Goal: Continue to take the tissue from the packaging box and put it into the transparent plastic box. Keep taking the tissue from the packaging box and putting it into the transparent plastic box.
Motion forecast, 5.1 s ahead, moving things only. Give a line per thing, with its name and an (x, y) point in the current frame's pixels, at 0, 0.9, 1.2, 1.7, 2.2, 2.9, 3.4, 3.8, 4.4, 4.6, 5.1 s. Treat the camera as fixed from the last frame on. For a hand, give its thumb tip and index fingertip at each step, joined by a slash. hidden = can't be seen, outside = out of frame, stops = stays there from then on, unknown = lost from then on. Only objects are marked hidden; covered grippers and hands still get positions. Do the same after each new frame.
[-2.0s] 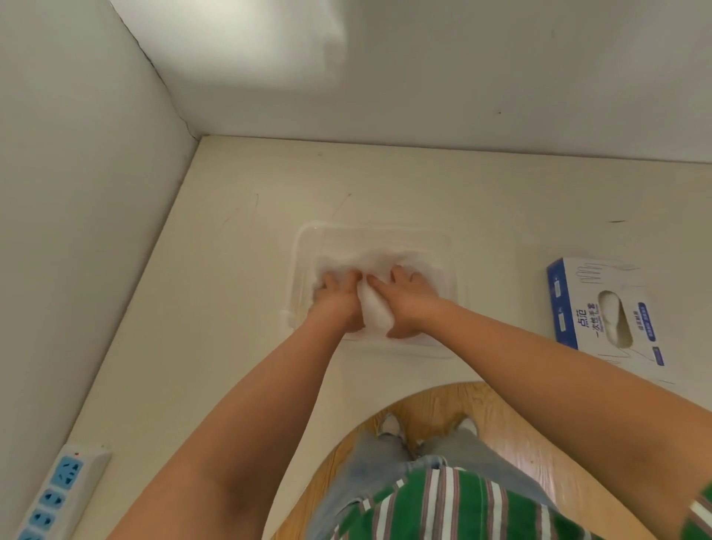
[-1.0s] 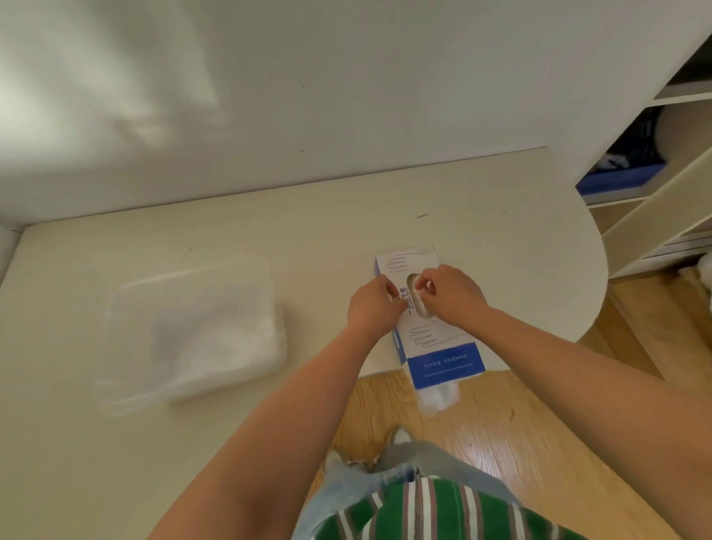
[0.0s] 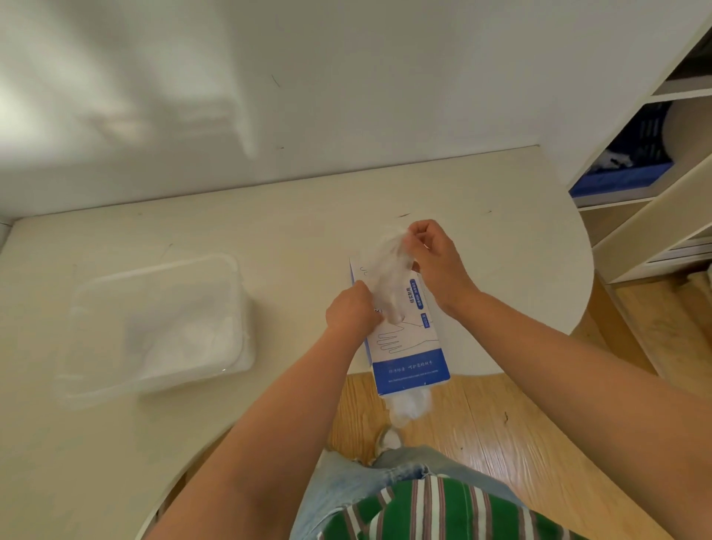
thin translucent plastic glove: (386, 271) (314, 279) (271, 287) (193, 314) (181, 322) (198, 335) (198, 334) hidden hidden hidden hidden
left hand: (377, 310)/(364, 298) (293, 253)/(304, 253) (236, 262)/(249, 249) (155, 295)/(157, 296) (135, 323)/(134, 306) (139, 309)/(139, 306) (190, 352)/(175, 314) (185, 343)/(174, 321) (311, 255)/(308, 255) (369, 288)/(366, 285) (381, 308)/(376, 296)
right hand: (406, 236)/(403, 238) (319, 240)/(309, 232) (274, 240)/(275, 258) (182, 276)/(191, 262) (193, 347)/(183, 305) (210, 357)/(180, 308) (212, 356)/(188, 304) (201, 344)/(201, 320) (369, 264)/(361, 267) (399, 294)/(396, 285) (389, 287)/(390, 294)

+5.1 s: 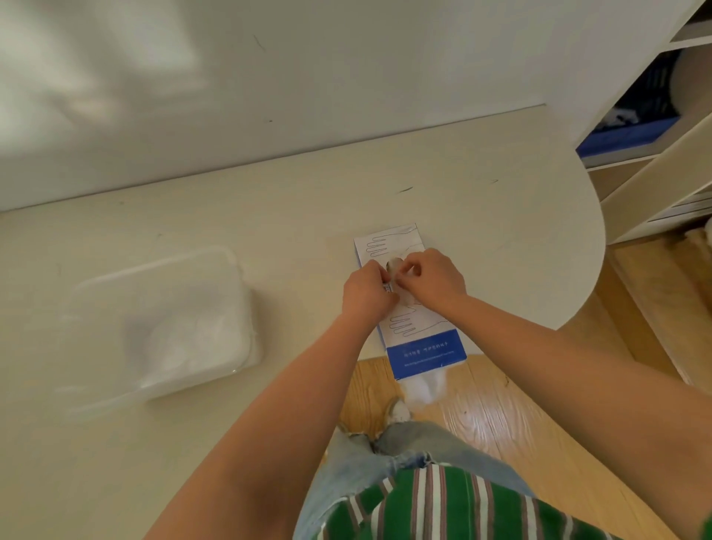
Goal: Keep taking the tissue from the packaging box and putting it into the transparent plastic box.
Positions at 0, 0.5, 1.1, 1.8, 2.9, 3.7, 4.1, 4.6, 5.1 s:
thin translucent plastic glove: (396, 271) (388, 245) (296, 293) (177, 324) (214, 329) (230, 329) hidden hidden hidden
left hand: (391, 292)/(384, 278) (369, 279)/(379, 277) (278, 241)/(292, 241) (136, 320)/(134, 317) (175, 346)/(184, 345) (227, 349)/(204, 309) (186, 316)/(190, 307) (348, 261)/(355, 261) (387, 292)/(379, 282)
right hand: (397, 269)/(398, 275) (402, 215)/(404, 208) (292, 228)/(304, 260) (159, 280)/(157, 272) (229, 348)/(221, 308) (251, 358)/(234, 306) (216, 314)/(204, 299) (382, 248)/(384, 258) (409, 279)/(406, 281)

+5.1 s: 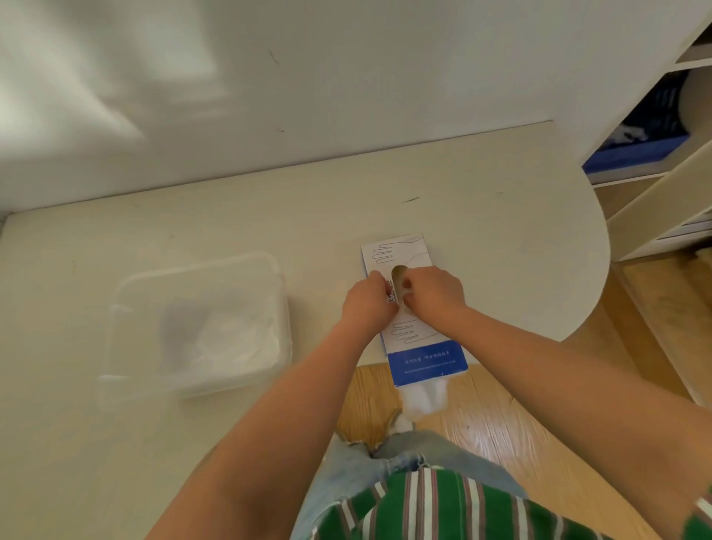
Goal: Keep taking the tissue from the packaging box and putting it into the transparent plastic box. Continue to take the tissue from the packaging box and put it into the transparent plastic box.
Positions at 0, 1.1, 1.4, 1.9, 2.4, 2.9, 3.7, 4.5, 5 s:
thin translucent plastic glove: hidden (379, 263) (346, 272) (270, 285) (220, 323) (235, 325) hidden hidden hidden
left hand: (390, 298)/(382, 288) (324, 194)/(366, 241) (332, 249)/(344, 236) (187, 243)/(228, 258) (158, 298)/(167, 296) (191, 314)/(201, 301) (199, 251)/(206, 277) (397, 292)/(385, 279) (399, 292)/(384, 281)
right hand: (412, 287)/(409, 289) (393, 237)/(392, 235) (356, 213)/(356, 247) (256, 251)/(261, 245) (173, 290)/(172, 277) (234, 353)/(219, 309) (229, 256)/(224, 261) (412, 288)/(409, 291) (416, 217)/(415, 220)

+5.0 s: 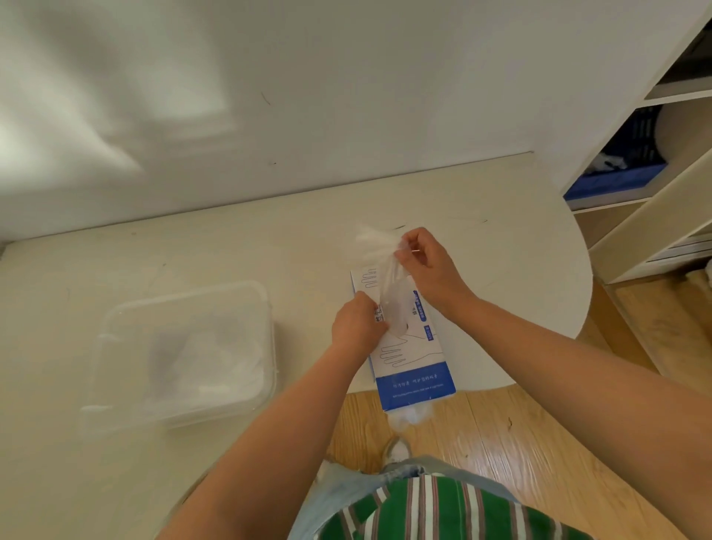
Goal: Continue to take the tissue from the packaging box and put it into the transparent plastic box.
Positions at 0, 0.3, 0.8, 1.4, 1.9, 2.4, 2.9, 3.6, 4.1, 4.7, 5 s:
thin translucent plastic glove: (390, 271) (388, 277) (378, 302) (322, 297) (279, 301) (218, 343) (213, 361) (205, 352) (214, 360) (219, 359) hidden
left hand: (385, 319)/(370, 307) (350, 280)/(365, 287) (369, 291)/(362, 294) (293, 267)/(308, 262) (234, 258)/(262, 248) (121, 312)/(169, 317) (171, 314)/(190, 337) (144, 332)/(154, 333) (185, 344)/(176, 333) (192, 386)/(197, 335) (176, 344)/(181, 343)
right hand: (398, 246)/(397, 249) (408, 249)/(406, 250) (389, 282)/(396, 284) (392, 315)/(389, 310) (311, 257)/(304, 304) (247, 307)/(233, 279) (219, 333)/(178, 303) (172, 337)/(162, 335) (204, 364)/(192, 341) (240, 376)/(216, 327) (203, 335)/(203, 323)

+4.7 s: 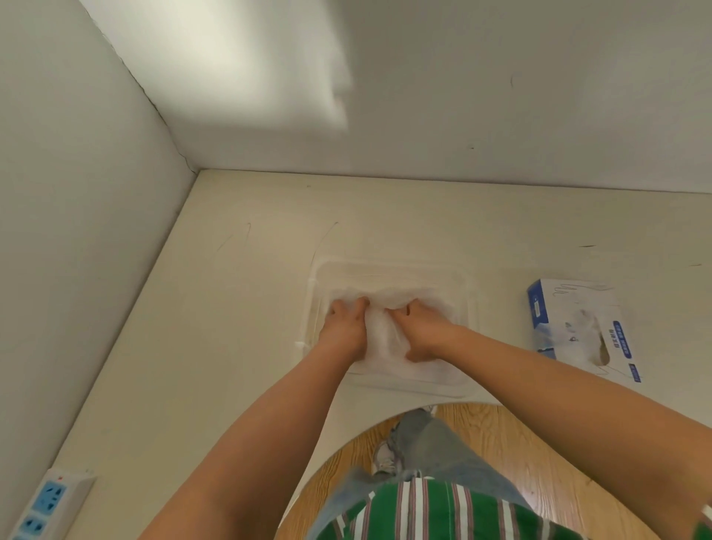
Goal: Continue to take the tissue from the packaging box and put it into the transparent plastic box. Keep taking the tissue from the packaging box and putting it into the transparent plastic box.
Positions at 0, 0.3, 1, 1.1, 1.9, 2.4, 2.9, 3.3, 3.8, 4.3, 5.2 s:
thin translucent plastic glove: (568, 334) (568, 334) (568, 334) (580, 333) (587, 307) (569, 317) (511, 320) (430, 316) (403, 321) (397, 328) hidden
left hand: (357, 348)/(364, 300) (365, 306)/(365, 305) (619, 329)/(582, 298) (629, 340)/(570, 299) (571, 272)/(587, 283) (549, 279)/(543, 320) (488, 286)/(479, 291) (411, 293)/(402, 299) (348, 296)/(351, 291) (380, 318)/(386, 306) (458, 261)/(459, 260)
right hand: (406, 353)/(386, 298) (396, 305)/(391, 293) (625, 337)/(614, 321) (613, 350)/(601, 327) (693, 272)/(603, 289) (605, 289)/(595, 279) (522, 300)/(525, 298) (432, 291)/(439, 289) (389, 304)/(381, 293) (385, 351)/(385, 303) (505, 268)/(492, 272)

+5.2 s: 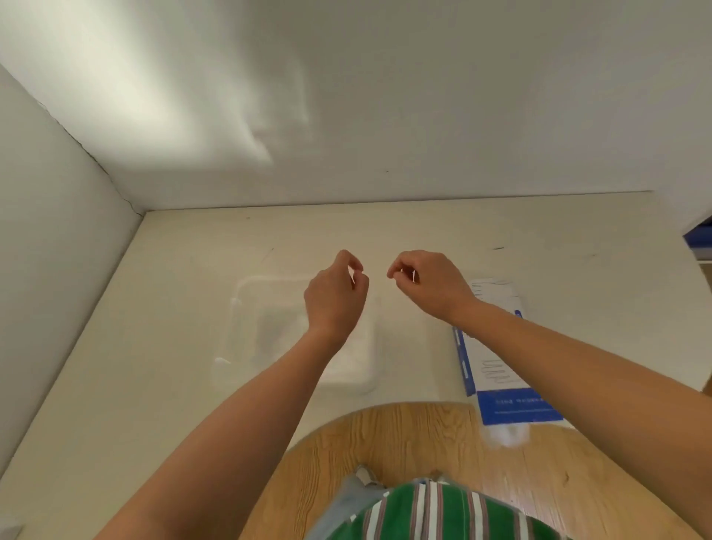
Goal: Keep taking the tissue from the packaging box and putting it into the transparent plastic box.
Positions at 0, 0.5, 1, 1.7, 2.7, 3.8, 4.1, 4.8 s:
thin translucent plastic glove: hidden hidden (496, 323) (522, 314) (359, 339) (311, 339) (311, 341) hidden
left hand: (356, 270)/(357, 269) (486, 336)/(478, 330) (480, 341)/(471, 329) (487, 270)/(489, 298) (325, 293)/(323, 303) (304, 356)/(292, 320) (297, 357)/(294, 322) (470, 314)/(465, 308)
right hand: (398, 272)/(388, 277) (499, 324)/(490, 317) (491, 303)/(491, 305) (518, 290)/(519, 276) (349, 301)/(342, 284) (322, 364)/(319, 309) (323, 358)/(320, 318) (496, 313)/(487, 310)

